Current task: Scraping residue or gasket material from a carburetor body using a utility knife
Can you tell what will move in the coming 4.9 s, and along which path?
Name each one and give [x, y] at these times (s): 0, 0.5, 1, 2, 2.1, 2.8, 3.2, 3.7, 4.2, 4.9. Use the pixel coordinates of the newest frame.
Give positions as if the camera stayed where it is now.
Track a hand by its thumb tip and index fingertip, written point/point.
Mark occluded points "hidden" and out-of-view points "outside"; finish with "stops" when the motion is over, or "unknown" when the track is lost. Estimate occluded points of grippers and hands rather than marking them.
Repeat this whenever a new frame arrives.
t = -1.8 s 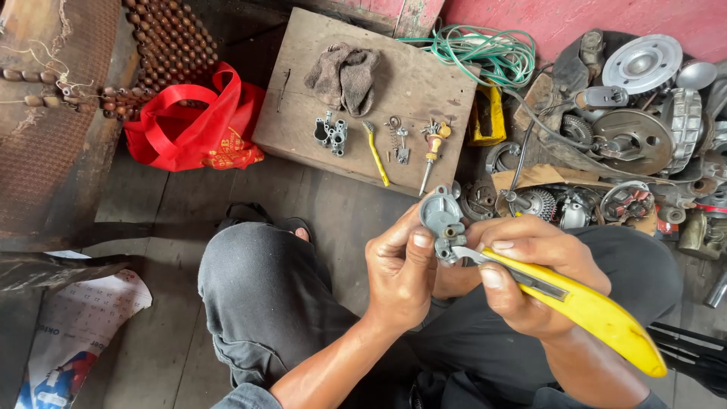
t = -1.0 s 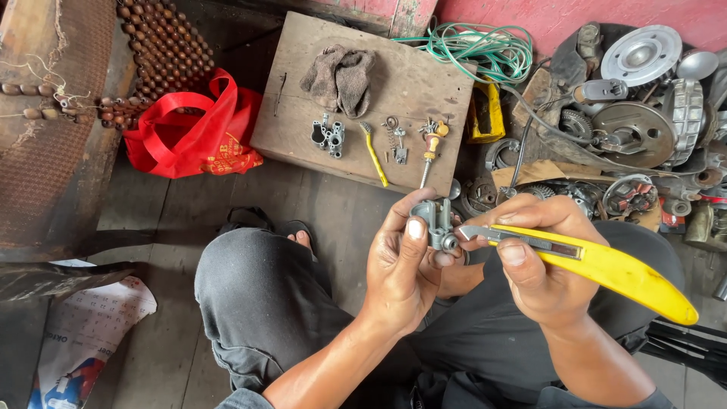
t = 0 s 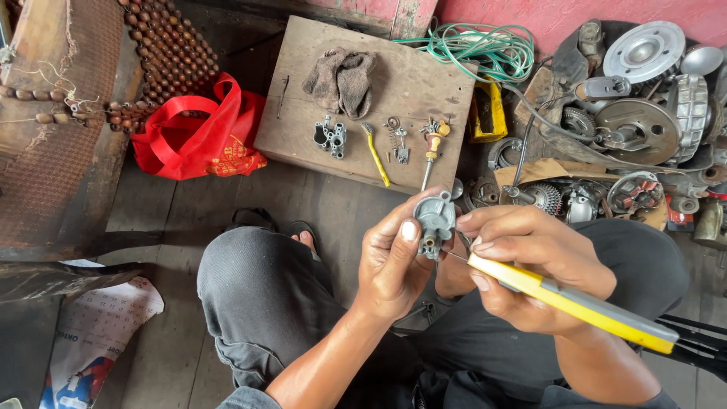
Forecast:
grey metal carburetor bowl: [435, 222] [436, 222] [438, 225] [444, 228] [446, 230] [451, 230] [451, 223] [449, 225] [456, 228] [461, 188]
yellow utility knife: [565, 299] [558, 303] [558, 310] [570, 303] [572, 300] [572, 297] [587, 273] [584, 262] [585, 267] [589, 220]
left hand: [413, 225]/[439, 192] [413, 227]/[438, 191] [416, 232]/[438, 194] [423, 236]/[445, 199] [424, 237]/[448, 199] [430, 237]/[451, 201] [445, 229]/[451, 183] [439, 227]/[452, 188] [446, 240]/[453, 187] [449, 193]/[462, 150]
right hand: [477, 266]/[484, 251] [471, 266]/[478, 247] [474, 271]/[482, 252] [490, 257]/[502, 248] [493, 255]/[512, 241] [492, 254]/[507, 240] [501, 235]/[513, 221] [498, 228]/[508, 213] [494, 237]/[503, 219] [489, 194]/[502, 175]

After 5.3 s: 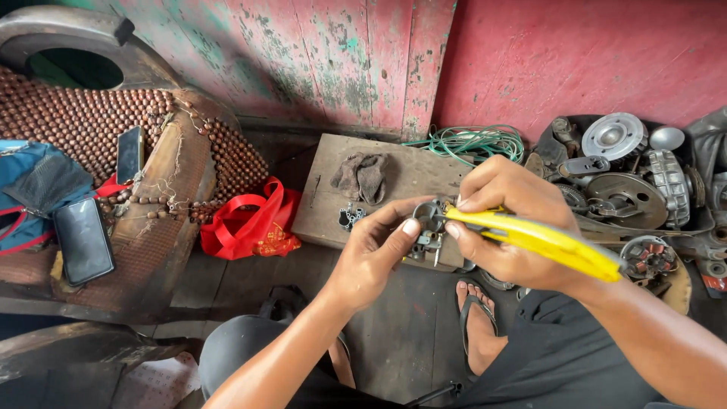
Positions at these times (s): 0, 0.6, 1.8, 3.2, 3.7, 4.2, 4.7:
grey metal carburetor bowl: [429, 222] [410, 220] [398, 239] [399, 240] [403, 251] [402, 241] [402, 239]
yellow utility knife: [532, 236] [508, 229] [477, 261] [544, 205] [544, 221] [491, 269] [482, 262]
left hand: [416, 223]/[435, 203] [396, 209]/[418, 202] [378, 211]/[407, 231] [382, 215]/[416, 227] [391, 222]/[427, 241] [386, 213]/[421, 229] [379, 215]/[418, 229]
right hand: [448, 224]/[466, 213] [453, 226]/[449, 208] [426, 251]/[428, 226] [489, 219]/[477, 201] [488, 231]/[479, 202] [436, 261]/[444, 229] [430, 251]/[435, 223]

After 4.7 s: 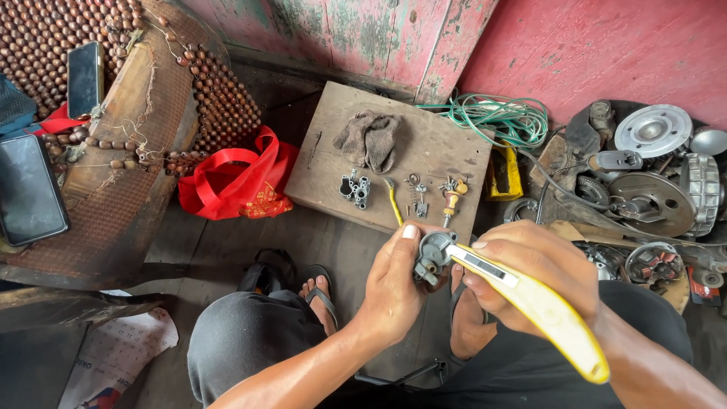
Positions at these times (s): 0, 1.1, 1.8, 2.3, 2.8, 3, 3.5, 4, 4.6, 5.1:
grey metal carburetor bowl: [433, 256] [422, 254] [418, 255] [419, 257] [416, 257] [416, 256] [415, 255] [416, 256] [415, 251] [401, 251]
yellow utility knife: [532, 299] [559, 256] [563, 251] [558, 252] [564, 248] [562, 244] [562, 239] [560, 241] [554, 238] [539, 267]
left hand: [411, 227]/[449, 246] [458, 244]/[456, 249] [451, 242]/[450, 249] [454, 245]/[451, 252] [453, 243]/[450, 251] [453, 244]/[451, 252] [451, 241]/[447, 250] [453, 244]/[447, 251] [452, 241]/[448, 246] [442, 243]/[436, 248]
right hand: [472, 278]/[481, 249] [501, 248]/[494, 233] [528, 252]/[491, 230] [520, 250]/[489, 230] [523, 247]/[498, 227] [527, 249]/[501, 223] [526, 244]/[502, 221] [518, 251]/[509, 227] [507, 248]/[512, 228] [548, 278]/[504, 243]

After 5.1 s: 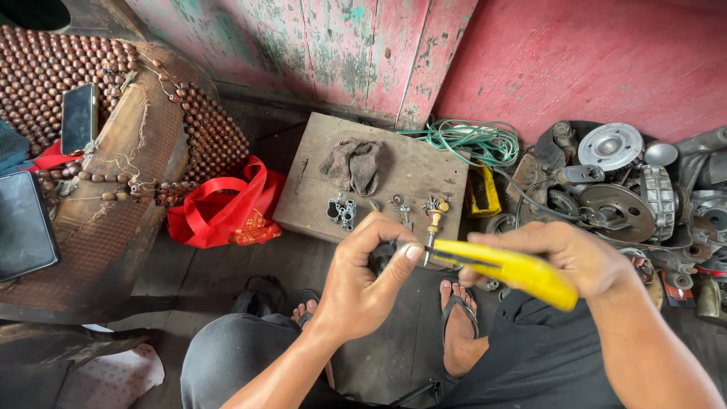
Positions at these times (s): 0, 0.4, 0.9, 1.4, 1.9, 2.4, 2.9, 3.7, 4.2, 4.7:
grey metal carburetor bowl: [382, 257] [400, 265] [391, 256] [390, 231] [408, 258] [423, 240] [430, 244] [436, 248] stops
yellow utility knife: [507, 267] [466, 269] [474, 256] [495, 230] [532, 244] [542, 233] [552, 248] [551, 257] [556, 254] [561, 264]
left hand: [417, 247]/[413, 253] [429, 255]/[426, 252] [426, 246]/[419, 237] [383, 228]/[390, 185] [387, 232]/[431, 243] [408, 236]/[426, 214] [412, 242]/[432, 220] [418, 248]/[437, 229] stops
right hand: [516, 276]/[475, 248] [466, 274]/[436, 250] [463, 264]/[445, 237] [494, 238]/[479, 205] [554, 234]/[482, 211] [512, 260]/[496, 191] [510, 243]/[508, 213] [496, 252]/[504, 227] [509, 250]/[512, 226] [499, 253]/[508, 232]

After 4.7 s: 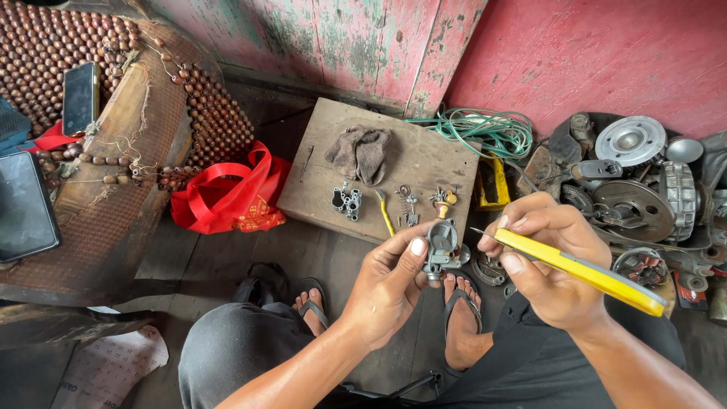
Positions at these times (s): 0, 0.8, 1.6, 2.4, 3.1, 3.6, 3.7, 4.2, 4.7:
grey metal carburetor bowl: [443, 248] [448, 257] stops
yellow utility knife: [577, 268] [555, 282] [551, 284] [541, 288] [543, 289] [549, 288] [549, 286] [552, 281] [549, 278]
left hand: [421, 245]/[442, 229] [429, 253]/[450, 233] [428, 249]/[453, 232] [431, 250]/[446, 232] [436, 254]/[448, 235] stops
right hand: [509, 254]/[520, 232] [488, 263]/[494, 243] [484, 257]/[491, 242] [478, 263]/[484, 242] [478, 266]/[485, 245] [479, 267]/[487, 246] [482, 260]/[488, 243] stops

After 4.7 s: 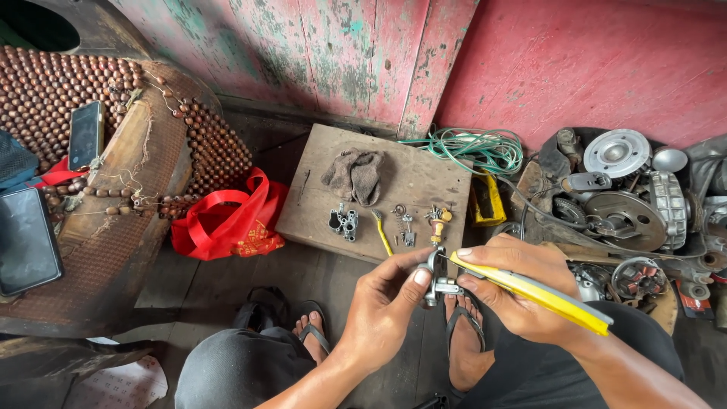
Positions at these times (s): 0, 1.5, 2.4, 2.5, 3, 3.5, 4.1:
yellow utility knife: [530, 291] [527, 288] [522, 291] [521, 293] [521, 297] [513, 307] [573, 295]
right hand: [466, 278]/[467, 256] [485, 288]/[471, 255] [476, 288]/[473, 254] [474, 289]/[472, 256] [474, 285]/[475, 258] [468, 294]/[470, 265] [536, 292]/[535, 253]

